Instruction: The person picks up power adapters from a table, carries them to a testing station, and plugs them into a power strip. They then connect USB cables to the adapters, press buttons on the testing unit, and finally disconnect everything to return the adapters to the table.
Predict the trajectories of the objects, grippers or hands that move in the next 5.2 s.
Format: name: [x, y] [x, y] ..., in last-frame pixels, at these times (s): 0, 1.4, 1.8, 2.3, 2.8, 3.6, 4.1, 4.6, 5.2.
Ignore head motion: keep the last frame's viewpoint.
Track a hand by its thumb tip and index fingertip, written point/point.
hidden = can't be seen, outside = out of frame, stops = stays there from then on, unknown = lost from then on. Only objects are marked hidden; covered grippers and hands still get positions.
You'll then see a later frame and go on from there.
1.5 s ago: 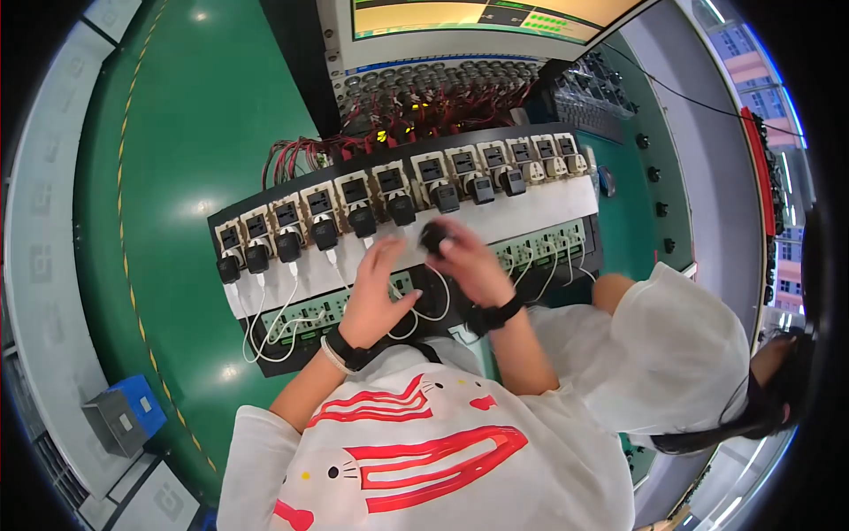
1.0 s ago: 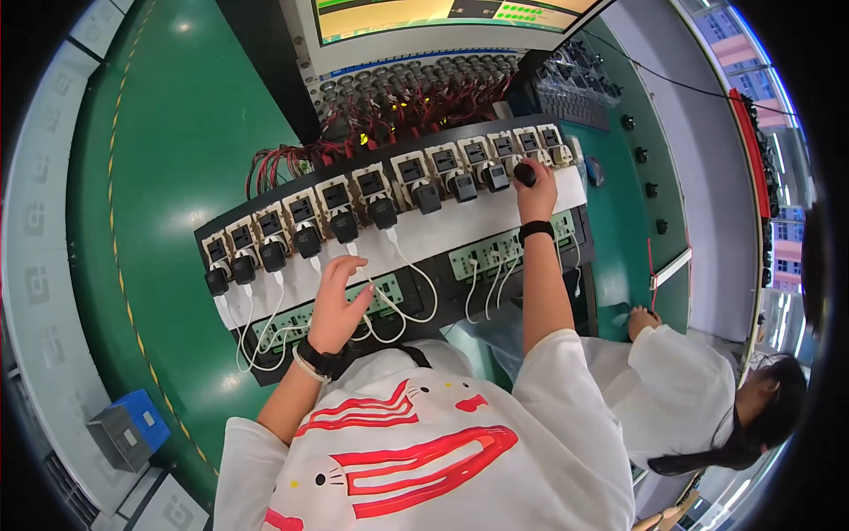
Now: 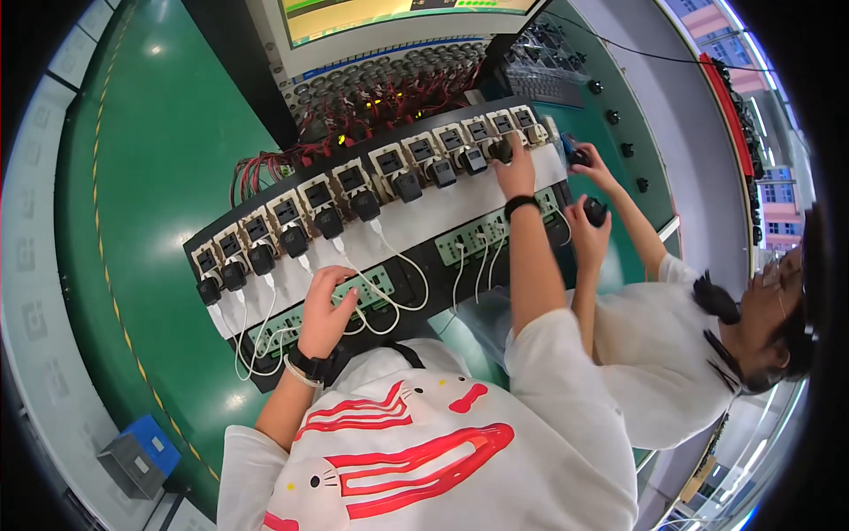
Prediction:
white USB cable: [458, 281] [404, 267] [411, 254] stops
white USB cable: [480, 272] [480, 272] [473, 272] [466, 272] [526, 230] [450, 214] [446, 229] stops
white USB cable: [494, 263] [494, 263] [494, 263] [494, 263] hidden hidden hidden [475, 246] [461, 319]
left hand: [355, 293]/[351, 274] [405, 189]/[401, 173] [408, 190]/[403, 174] [408, 187]/[403, 174] [430, 175]/[421, 160] [439, 176]/[429, 159] [438, 171]/[427, 158] [345, 373]/[348, 366] [322, 335]/[338, 333]
right hand: [499, 165]/[510, 142] [415, 209]/[411, 215] [433, 205]/[436, 206] [450, 297]/[446, 282] [493, 225]/[485, 227] [441, 193]/[433, 202] [446, 186]/[444, 189] [467, 267]/[469, 256] [455, 310]/[458, 303]

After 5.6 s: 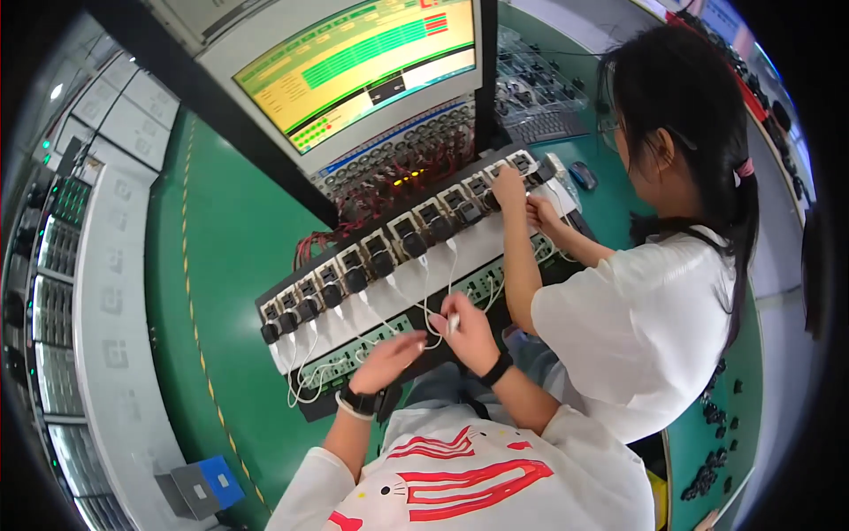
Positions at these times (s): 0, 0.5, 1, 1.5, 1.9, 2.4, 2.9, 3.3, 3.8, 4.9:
black power adapter: [356, 280] [356, 280] [356, 280] [356, 280] [356, 280] [359, 274] [342, 365] [314, 386] [306, 391] [390, 297]
white USB cable: [455, 320] [487, 238] [485, 237] [494, 229] [488, 243] [477, 267] stops
white USB cable: [381, 319] [381, 319] [381, 319] [381, 319] [381, 319] [379, 335] [377, 352] [366, 354] [358, 351] hidden
white USB cable: [352, 329] [352, 329] [352, 329] [352, 329] [352, 329] [352, 329] [352, 329] [352, 329] [352, 329] [352, 308]
left hand: [422, 346]/[424, 336] [460, 227]/[474, 210] [458, 229]/[474, 211] [460, 226]/[469, 204] [427, 288]/[428, 256] [309, 352]/[304, 330] [345, 373]/[341, 353] [318, 396]/[312, 383] [306, 398]/[301, 385] [335, 301]/[342, 295]
right hand: [443, 314]/[450, 311] [492, 236]/[485, 247] [487, 238]/[486, 253] [485, 225]/[485, 234] [458, 237]/[470, 224] [358, 286]/[360, 262] [352, 369]/[359, 366] [322, 392]/[329, 392] [317, 393]/[323, 395] [349, 307]/[352, 308]

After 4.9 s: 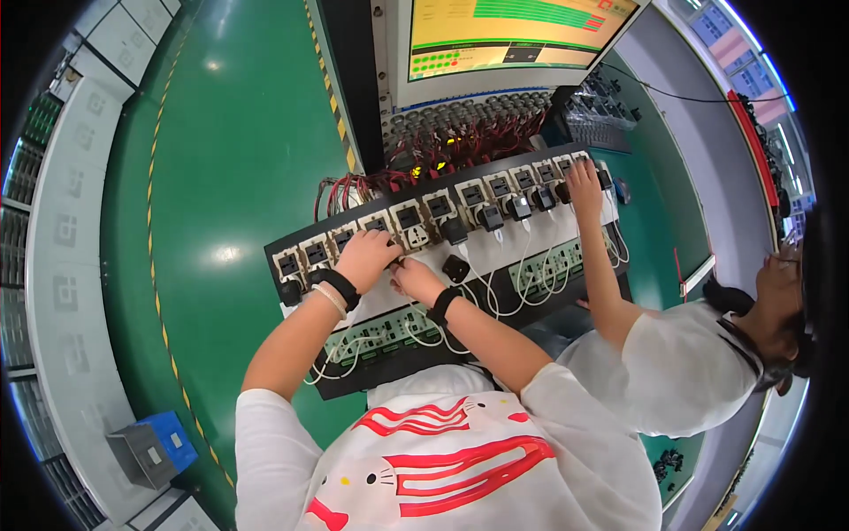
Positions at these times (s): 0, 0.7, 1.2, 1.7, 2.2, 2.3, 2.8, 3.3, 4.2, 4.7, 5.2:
black power adapter: [393, 256] [354, 380] [364, 381] [362, 277] [413, 269] stops
black power adapter: [352, 269] [352, 269] [352, 269] [352, 269] [352, 269] [352, 269] [351, 266] [352, 303] [357, 392] [370, 291] [375, 284]
white USB cable: [401, 272] [424, 334] [417, 327] [426, 336] [401, 354] stops
white USB cable: [354, 317] [354, 317] [354, 317] [354, 317] [354, 317] [354, 317] [354, 317] [381, 375] [374, 352] [377, 361] [380, 370]
left hand: [384, 262]/[393, 256] [350, 380]/[345, 366] [364, 381]/[357, 369] [360, 284]/[362, 267] [360, 289]/[357, 250] [355, 293]/[356, 258] [343, 273]/[359, 267] [380, 347]/[384, 333] [335, 378]/[331, 369] [372, 299]/[371, 278] [314, 297]/[331, 276]
right hand: [390, 269]/[389, 270] [358, 379]/[365, 383] [371, 383]/[377, 386] [431, 315]/[434, 323] [441, 314]/[446, 285] [430, 315]/[434, 284] [416, 333]/[416, 312] [385, 339]/[387, 339] [385, 378]/[382, 379] [399, 347]/[400, 349] [377, 348]/[379, 345]

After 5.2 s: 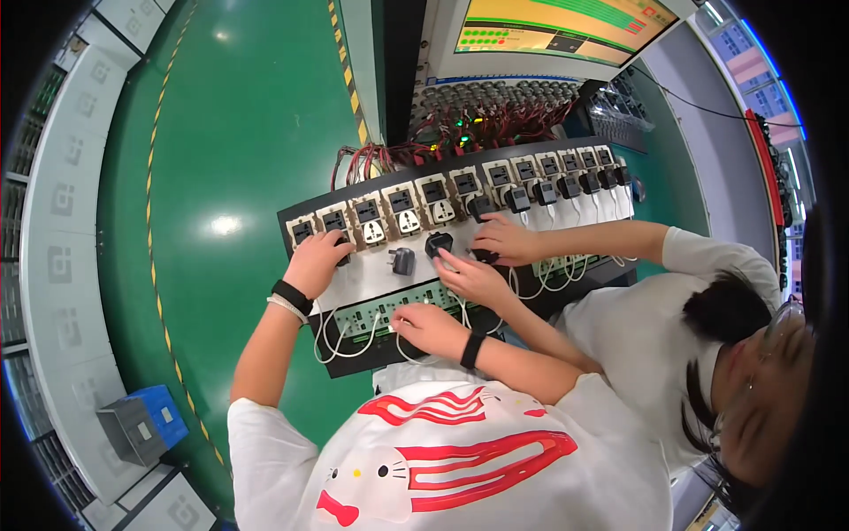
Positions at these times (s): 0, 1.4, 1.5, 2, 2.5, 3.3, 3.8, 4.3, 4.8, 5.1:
black power adapter: [340, 251] [241, 219] [369, 238] hidden hidden hidden hidden hidden hidden hidden
black power adapter: [307, 261] [307, 261] [307, 261] [307, 261] [299, 253] [319, 328] [338, 385] [338, 380] [339, 377] [247, 304]
white USB cable: [332, 339] [420, 340] [422, 300] [396, 335] [396, 335] [396, 335] [396, 335] [396, 335] [396, 335] hidden
white USB cable: [320, 348] [320, 348] [320, 348] [320, 348] [320, 348] [336, 346] [348, 344] [345, 345] [347, 343] [373, 349]
left hand: [331, 268]/[351, 247] [252, 231]/[245, 211] [368, 253]/[374, 227] [292, 248]/[283, 230] [320, 262]/[298, 237] [370, 351]/[366, 336] [332, 395]/[330, 377] [333, 385]/[331, 368] [335, 384]/[337, 368] [250, 308]/[238, 302]
right hand: [397, 325]/[398, 322] [473, 316]/[473, 322] [437, 316]/[434, 314] [477, 296]/[475, 283] [410, 302]/[405, 279] [374, 346]/[379, 348] [346, 390]/[353, 387] [346, 381]/[356, 382] [349, 381]/[357, 381] [402, 335]/[405, 350]

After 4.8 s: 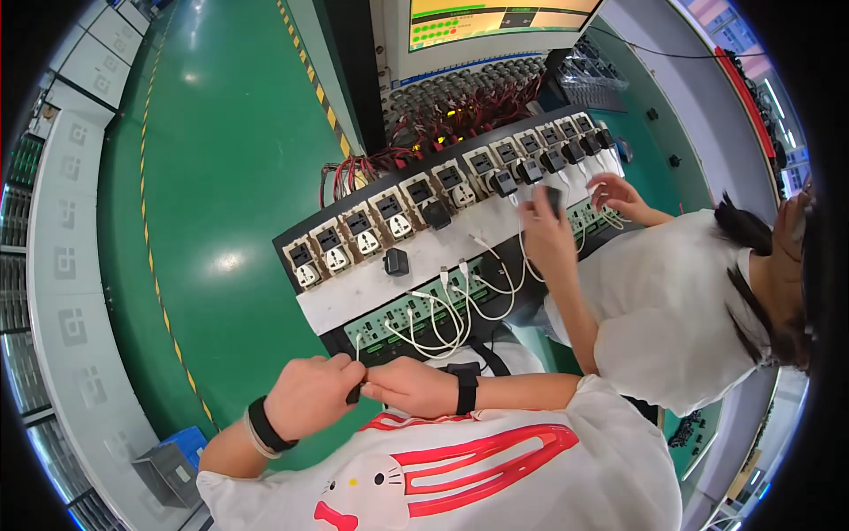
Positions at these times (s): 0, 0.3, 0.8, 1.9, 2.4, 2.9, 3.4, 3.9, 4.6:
black power adapter: [395, 262] [395, 262] [402, 262] [360, 296] [501, 402] [588, 398] [692, 340] [690, 187] [704, 204]
black power adapter: [354, 390] [256, 334] hidden hidden [490, 424] [575, 405] [674, 342] [686, 194] [695, 194]
black power adapter: hidden hidden hidden hidden [530, 369] [599, 398] [682, 352] [678, 192] hidden
white USB cable: [358, 356] [385, 357] [413, 342] hidden hidden hidden hidden hidden hidden
left hand: [352, 397]/[351, 381] [259, 338]/[246, 334] [403, 286]/[403, 253] [364, 307]/[358, 277] [473, 396]/[483, 372] [574, 387]/[578, 373] [680, 333]/[683, 327] [673, 177]/[674, 181] [701, 266]/[697, 255]
right hand: [364, 392]/[373, 391] [410, 338]/[416, 353] [427, 229]/[426, 206] [488, 275]/[490, 258] [522, 380]/[526, 366] [599, 400]/[604, 390] [686, 360]/[689, 354] [701, 323]/[698, 318] [705, 311]/[710, 306]

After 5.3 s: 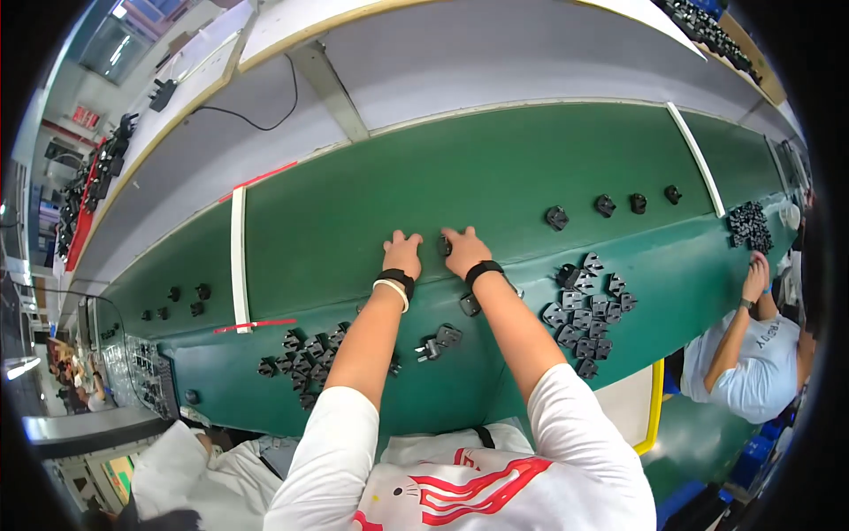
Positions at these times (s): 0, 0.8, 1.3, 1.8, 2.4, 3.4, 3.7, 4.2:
black power adapter: [447, 246] [335, 503] outside outside outside outside stops
bunch of black power adapters: hidden [345, 503] outside outside outside outside outside outside
left hand: [417, 259]/[418, 242] [334, 508]/[338, 498] outside outside outside outside outside outside
right hand: [454, 253]/[452, 229] [348, 514]/[327, 497] outside outside outside outside stops

